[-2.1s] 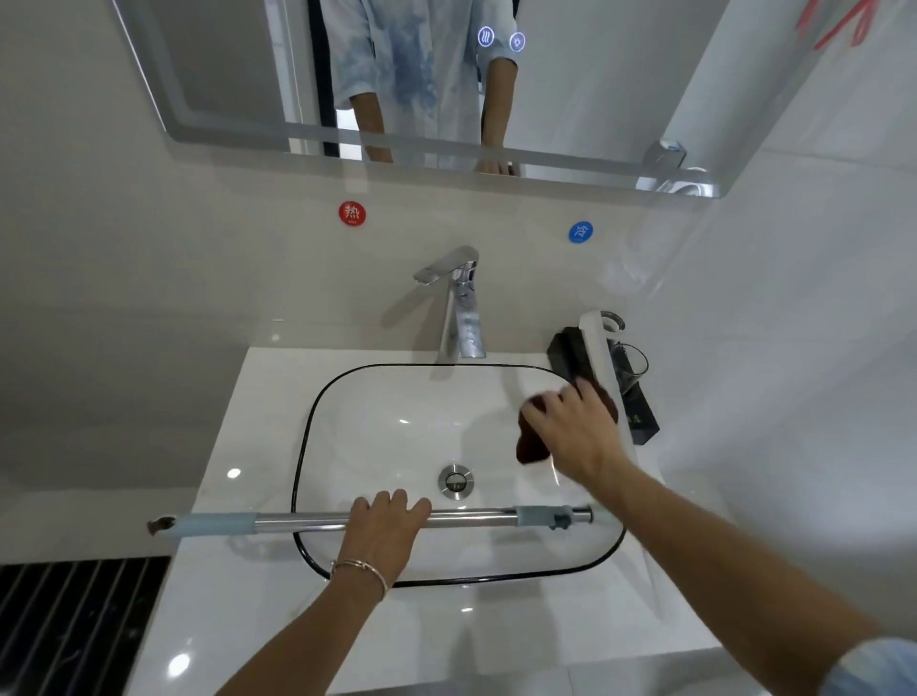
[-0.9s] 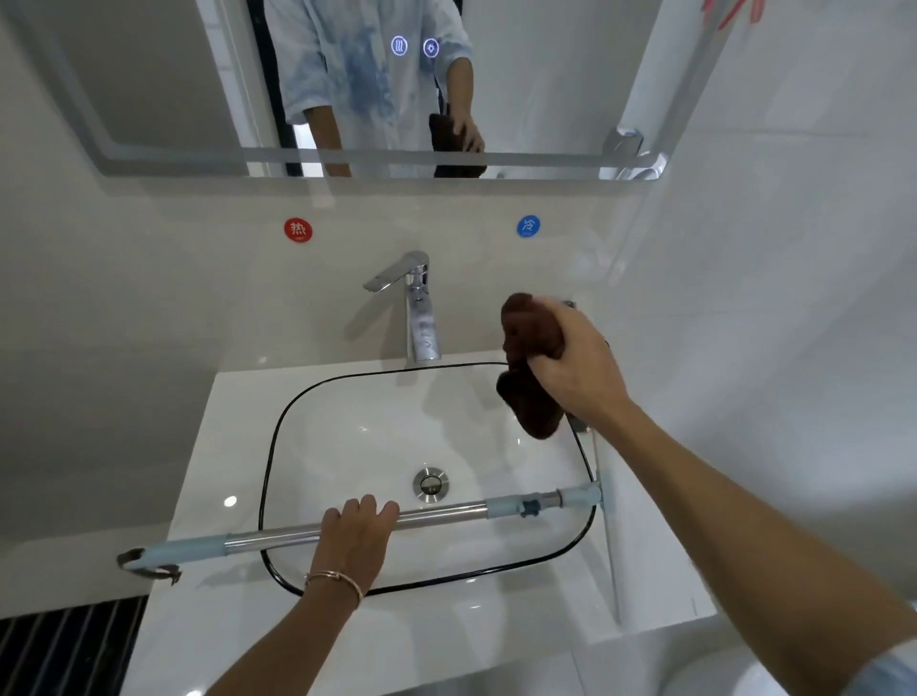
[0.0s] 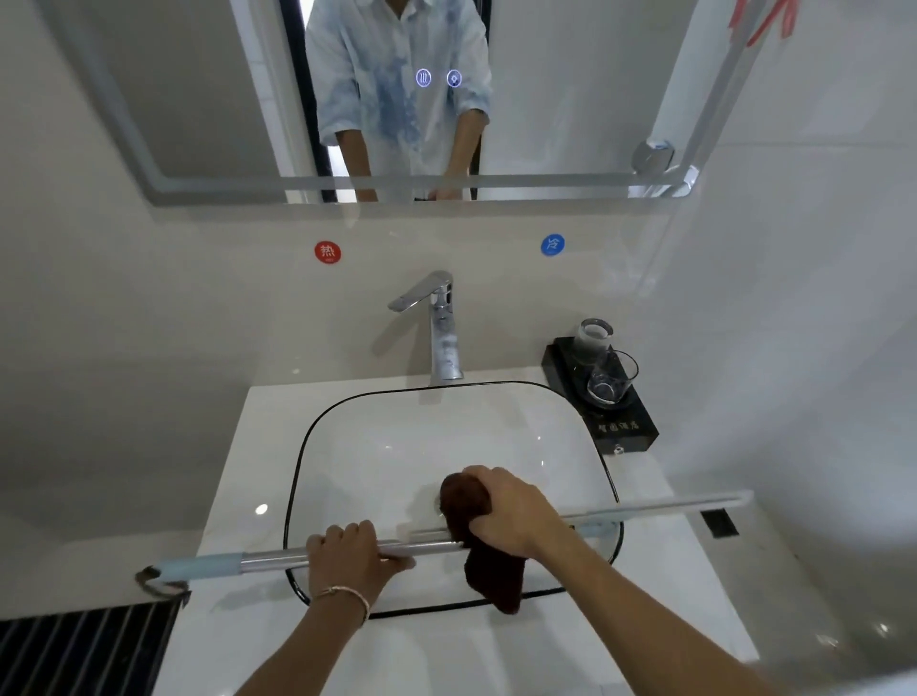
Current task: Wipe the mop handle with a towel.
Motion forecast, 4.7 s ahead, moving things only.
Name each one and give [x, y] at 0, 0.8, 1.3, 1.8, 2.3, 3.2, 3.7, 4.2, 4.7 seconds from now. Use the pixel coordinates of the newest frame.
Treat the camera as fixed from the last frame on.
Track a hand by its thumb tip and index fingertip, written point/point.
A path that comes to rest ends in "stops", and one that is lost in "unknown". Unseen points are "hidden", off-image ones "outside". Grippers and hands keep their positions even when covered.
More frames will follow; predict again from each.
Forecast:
steel mop handle with light blue grip: [423, 545] [411, 550] [400, 554] [399, 553] [398, 553] [398, 554] [393, 548] [386, 538] [393, 540]
dark brown towel: [481, 541] [474, 514] [431, 523] [411, 531] [398, 538] [395, 534] [473, 520] [532, 513] [471, 533]
left hand: [414, 563]/[370, 546] [394, 557]/[368, 549] [381, 560]/[351, 557] [378, 557]/[358, 554] [375, 553]/[357, 550] [346, 599]/[363, 533] [359, 594]/[359, 517] [410, 537]/[408, 494] [404, 545]/[404, 502]
right hand: [475, 522]/[460, 478] [461, 546]/[476, 466] [421, 574]/[422, 506] [410, 587]/[401, 532] [401, 594]/[389, 546] [392, 598]/[387, 546] [472, 577]/[465, 520] [527, 518]/[514, 476] [469, 544]/[450, 507]

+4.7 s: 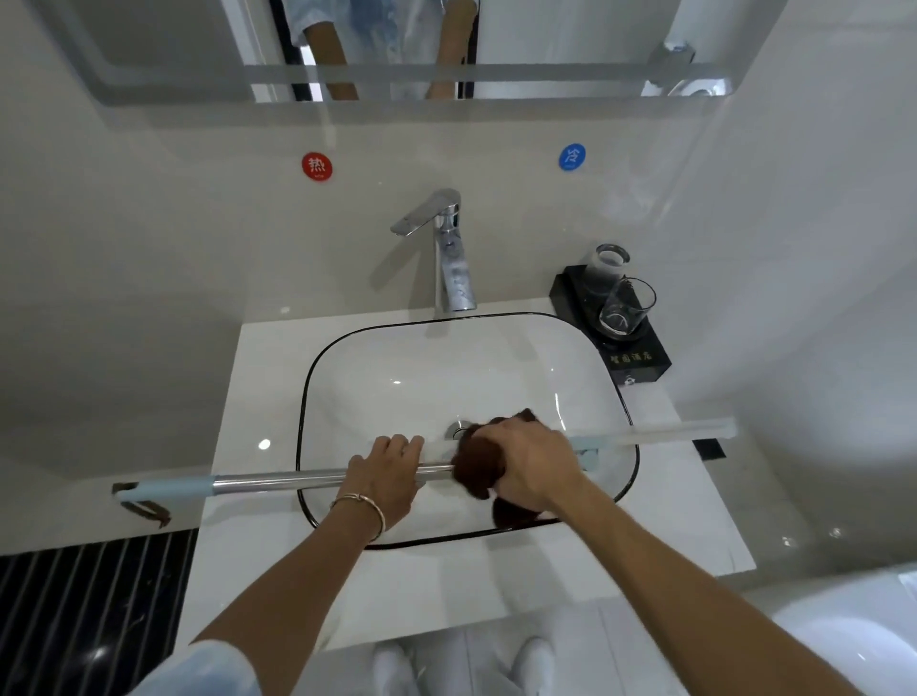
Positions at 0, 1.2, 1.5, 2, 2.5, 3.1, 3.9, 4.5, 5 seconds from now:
steel mop handle with light blue grip: [408, 474] [417, 470] [434, 463] [459, 450] [454, 453] [455, 451] [455, 451] [438, 446] [435, 444]
dark brown towel: [490, 466] [572, 449] [573, 453] [597, 433] [623, 434] [720, 423] [603, 443] [591, 442] [558, 440]
left hand: [420, 478]/[417, 437] [498, 483]/[482, 414] [528, 470]/[514, 422] [551, 450]/[540, 407] [550, 452]/[534, 407] [551, 451]/[535, 409] [548, 451]/[537, 407] [364, 516]/[369, 447] [380, 461]/[377, 447]
right hand: [488, 476]/[467, 441] [559, 477]/[554, 424] [570, 469]/[555, 422] [604, 460]/[579, 413] [632, 460]/[606, 412] [717, 439]/[701, 400] [600, 458]/[580, 411] [577, 461]/[572, 422] [546, 432]/[543, 388]

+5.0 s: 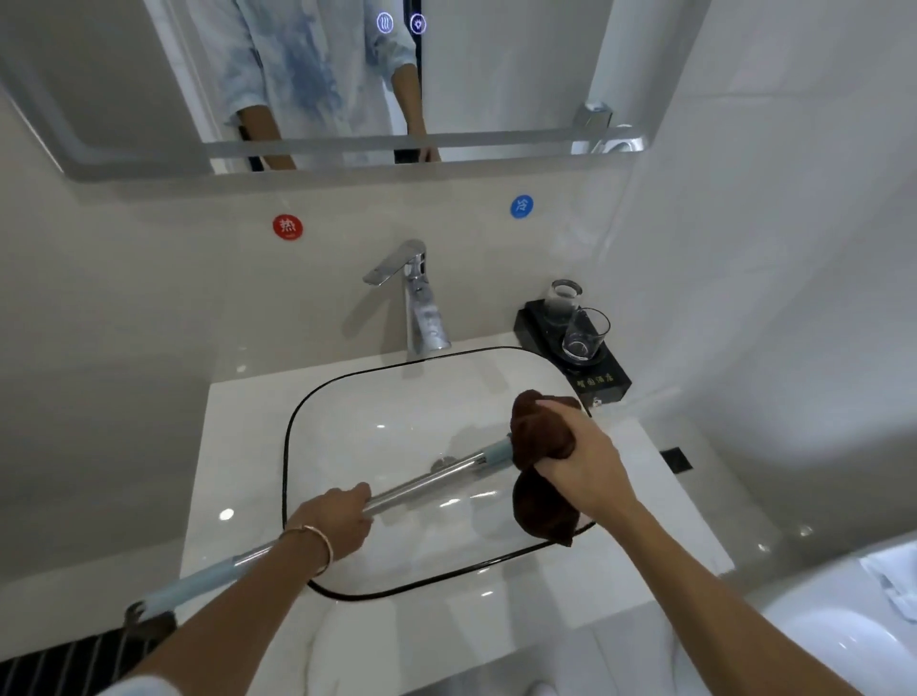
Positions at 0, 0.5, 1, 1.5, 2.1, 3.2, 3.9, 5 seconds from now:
dark brown towel: [542, 462] [483, 468] [490, 464] [465, 477] [523, 472] [576, 446] [577, 439] [660, 421]
left hand: [369, 506]/[365, 492] [363, 531]/[367, 493] [364, 503]/[367, 485] [367, 522]/[370, 496] [370, 517]/[371, 499] [451, 530]/[463, 466] [446, 532]/[462, 466] [531, 470]/[516, 439]
right hand: [530, 455]/[522, 414] [469, 492]/[466, 443] [485, 492]/[473, 437] [466, 504]/[451, 448] [522, 516]/[506, 459] [579, 468]/[559, 420] [576, 454]/[554, 423] [661, 450]/[640, 408]

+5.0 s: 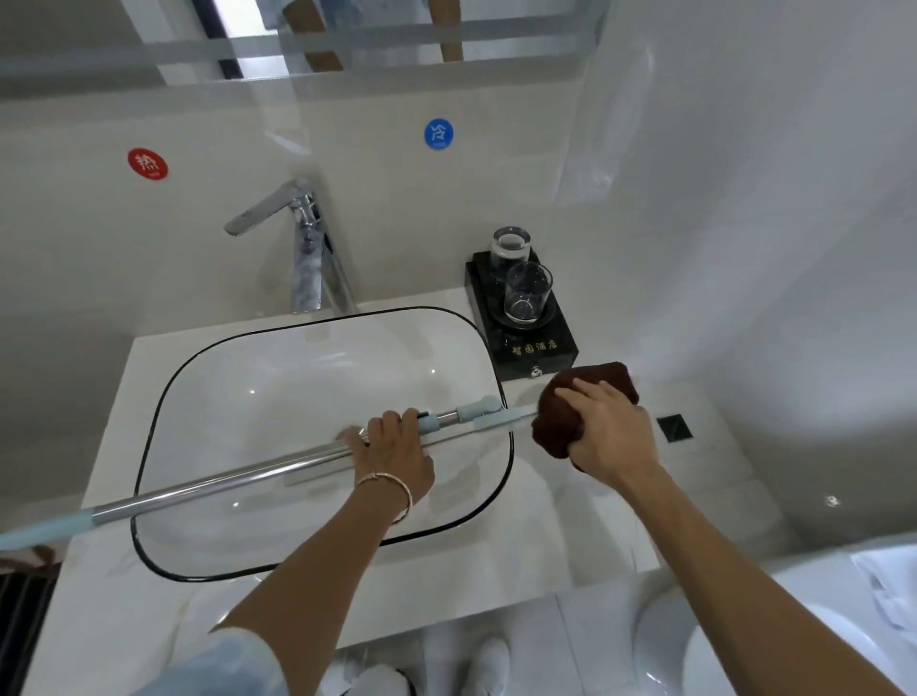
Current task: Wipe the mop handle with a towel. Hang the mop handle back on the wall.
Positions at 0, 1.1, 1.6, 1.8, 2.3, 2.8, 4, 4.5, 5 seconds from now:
steel mop handle with light blue grip: [308, 458] [301, 458] [295, 456] [294, 457] [298, 454] [307, 455] [367, 446] [344, 456] [117, 432]
dark brown towel: [576, 403] [600, 418] [596, 371] [495, 426] [625, 416] [557, 466] [381, 524] hidden hidden
left hand: [423, 451]/[412, 415] [398, 475]/[398, 437] [388, 471]/[390, 436] [386, 478]/[390, 438] [395, 451]/[396, 418] [408, 457]/[401, 407] outside/[47, 529] outside outside
right hand: [571, 439]/[557, 387] [580, 434]/[574, 383] [575, 409]/[584, 353] [481, 484]/[473, 428] [608, 459]/[612, 403] [522, 508]/[544, 446] [84, 501]/[86, 488] [18, 498]/[25, 482] outside

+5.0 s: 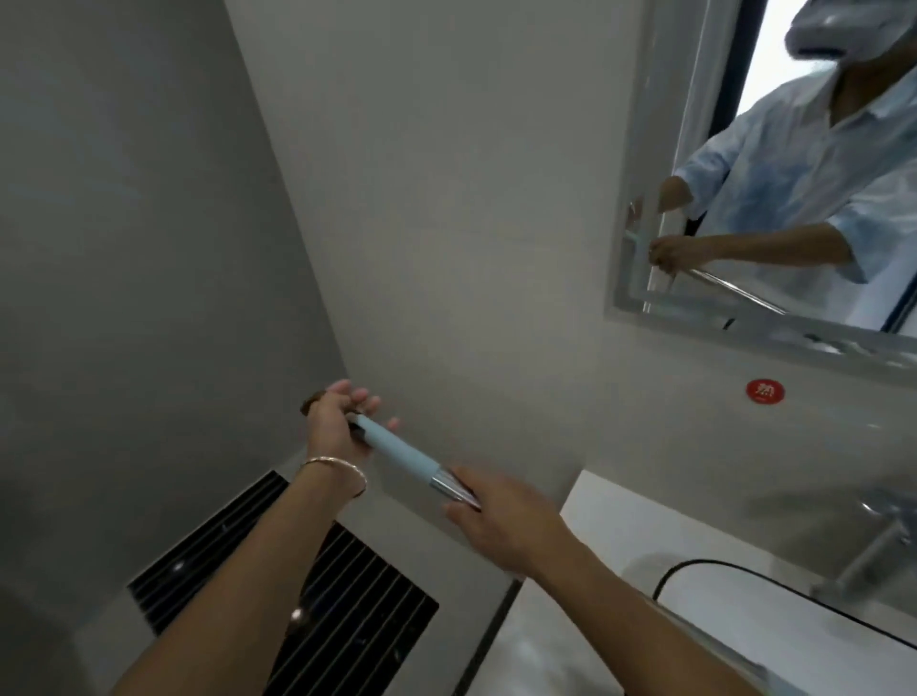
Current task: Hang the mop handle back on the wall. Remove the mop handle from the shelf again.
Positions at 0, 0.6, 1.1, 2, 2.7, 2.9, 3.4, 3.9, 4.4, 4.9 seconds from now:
steel mop handle with light blue grip: [616, 591] [304, 301] [299, 350] [478, 183] [559, 52] [551, 68] [557, 155] [557, 155] [557, 155] hidden
left hand: [350, 401]/[350, 383] outside [151, 59]/[148, 60] outside/[422, 6] outside outside outside [454, 192]/[477, 202] [506, 228]/[539, 262] unknown
right hand: [440, 498]/[436, 472] [81, 207]/[81, 187] [207, 253]/[235, 242] outside/[418, 8] outside outside outside [513, 218]/[526, 226] [602, 384]/[637, 398] unknown

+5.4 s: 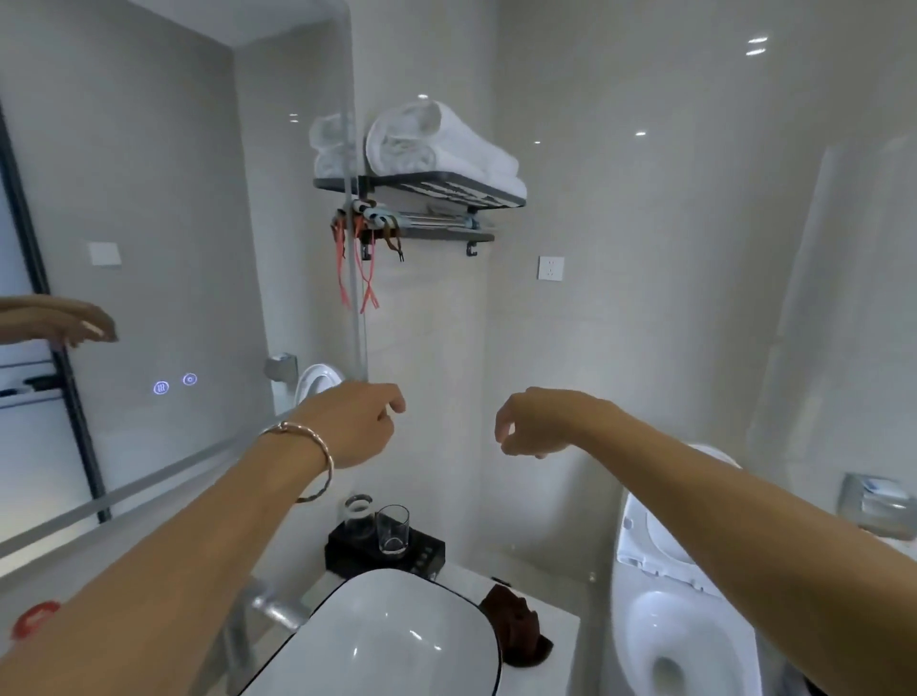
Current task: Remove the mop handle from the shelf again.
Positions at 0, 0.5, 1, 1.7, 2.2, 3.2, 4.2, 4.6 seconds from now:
steel mop handle with light blue grip: hidden [423, 222] [423, 222] [433, 222] [430, 221] [432, 217] [442, 208] [448, 218]
left hand: [385, 401]/[407, 399] [327, 375]/[337, 359] [414, 240]/[409, 228] [408, 218]/[393, 209] [402, 214]/[397, 203] [404, 212]/[399, 206] [406, 209]/[401, 200] [411, 218]/[403, 212]
right hand: [512, 438]/[498, 443] [413, 375]/[404, 382] [453, 314]/[444, 319] [476, 294]/[469, 300] [476, 298]/[466, 301] [487, 312]/[480, 317] [488, 325]/[481, 331] [476, 332]/[468, 336]

